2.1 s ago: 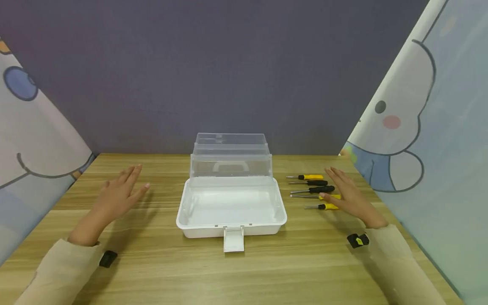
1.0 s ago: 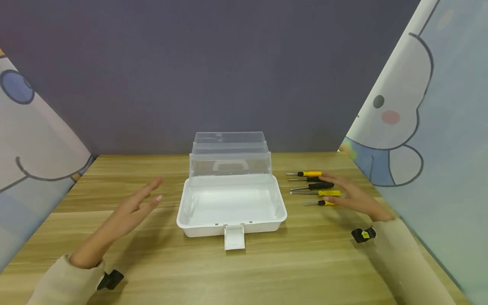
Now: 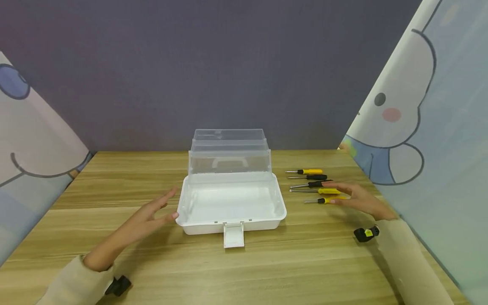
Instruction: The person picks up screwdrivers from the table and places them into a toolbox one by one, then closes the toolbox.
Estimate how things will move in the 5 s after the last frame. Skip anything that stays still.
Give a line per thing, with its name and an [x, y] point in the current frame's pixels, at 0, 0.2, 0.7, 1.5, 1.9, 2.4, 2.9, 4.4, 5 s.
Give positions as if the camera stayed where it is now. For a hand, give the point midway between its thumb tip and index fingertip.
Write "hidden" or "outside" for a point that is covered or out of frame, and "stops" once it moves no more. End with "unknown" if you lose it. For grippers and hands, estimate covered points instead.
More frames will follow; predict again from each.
left hand: [172, 204] [175, 208] [177, 209] stops
right hand: [331, 195] [331, 195] [332, 197] [341, 199] [341, 200] [343, 200] stops

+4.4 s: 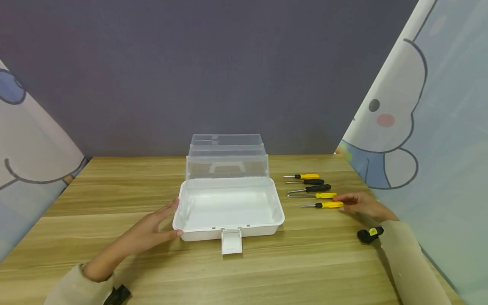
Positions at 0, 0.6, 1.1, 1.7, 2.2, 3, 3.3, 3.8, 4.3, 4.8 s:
yellow screwdriver with black collar: [320, 205] [320, 205] [320, 205] [322, 206] [322, 205] [322, 204] [321, 201] [317, 196] [314, 193] [312, 188]
right hand: [342, 208] [340, 208] [338, 207] [340, 209] [341, 209] [341, 208] [340, 205] [336, 199] [335, 196] [332, 191]

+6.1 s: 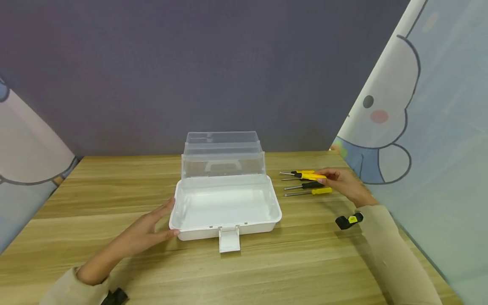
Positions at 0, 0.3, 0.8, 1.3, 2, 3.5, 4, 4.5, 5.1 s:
yellow screwdriver with black collar: [300, 175] [296, 174] [293, 172] [284, 171] [274, 172] [256, 171] [249, 173] [244, 173] [237, 174]
right hand: [319, 178] [315, 177] [311, 175] [302, 173] [292, 174] [273, 173] [267, 174] [261, 174] [254, 175]

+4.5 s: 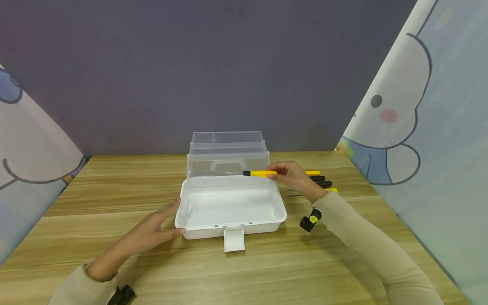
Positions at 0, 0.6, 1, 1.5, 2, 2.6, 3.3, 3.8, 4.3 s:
yellow screwdriver with black collar: [249, 173] [241, 174] [236, 174] [234, 176] stops
right hand: [266, 174] [259, 175] [254, 175] [251, 177] stops

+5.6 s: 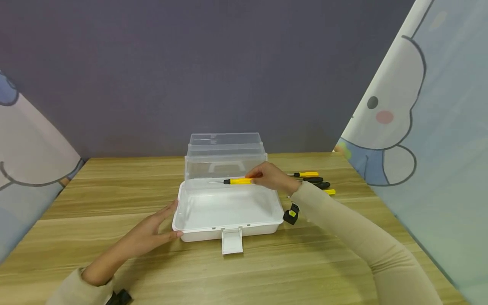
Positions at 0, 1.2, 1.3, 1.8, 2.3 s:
right hand: [248, 182] [248, 182] [248, 182] [249, 180] [256, 175]

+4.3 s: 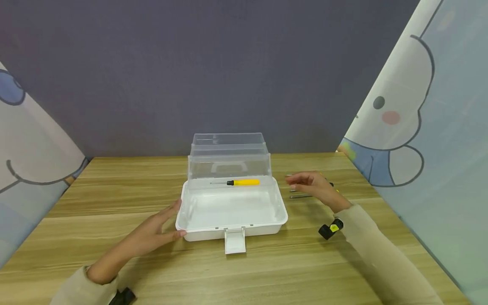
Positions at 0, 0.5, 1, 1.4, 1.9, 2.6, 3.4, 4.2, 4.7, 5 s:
right hand: [291, 185] [299, 186] [310, 188] [319, 187] [324, 187] [326, 188] [334, 189] [336, 189] [335, 192] [335, 195]

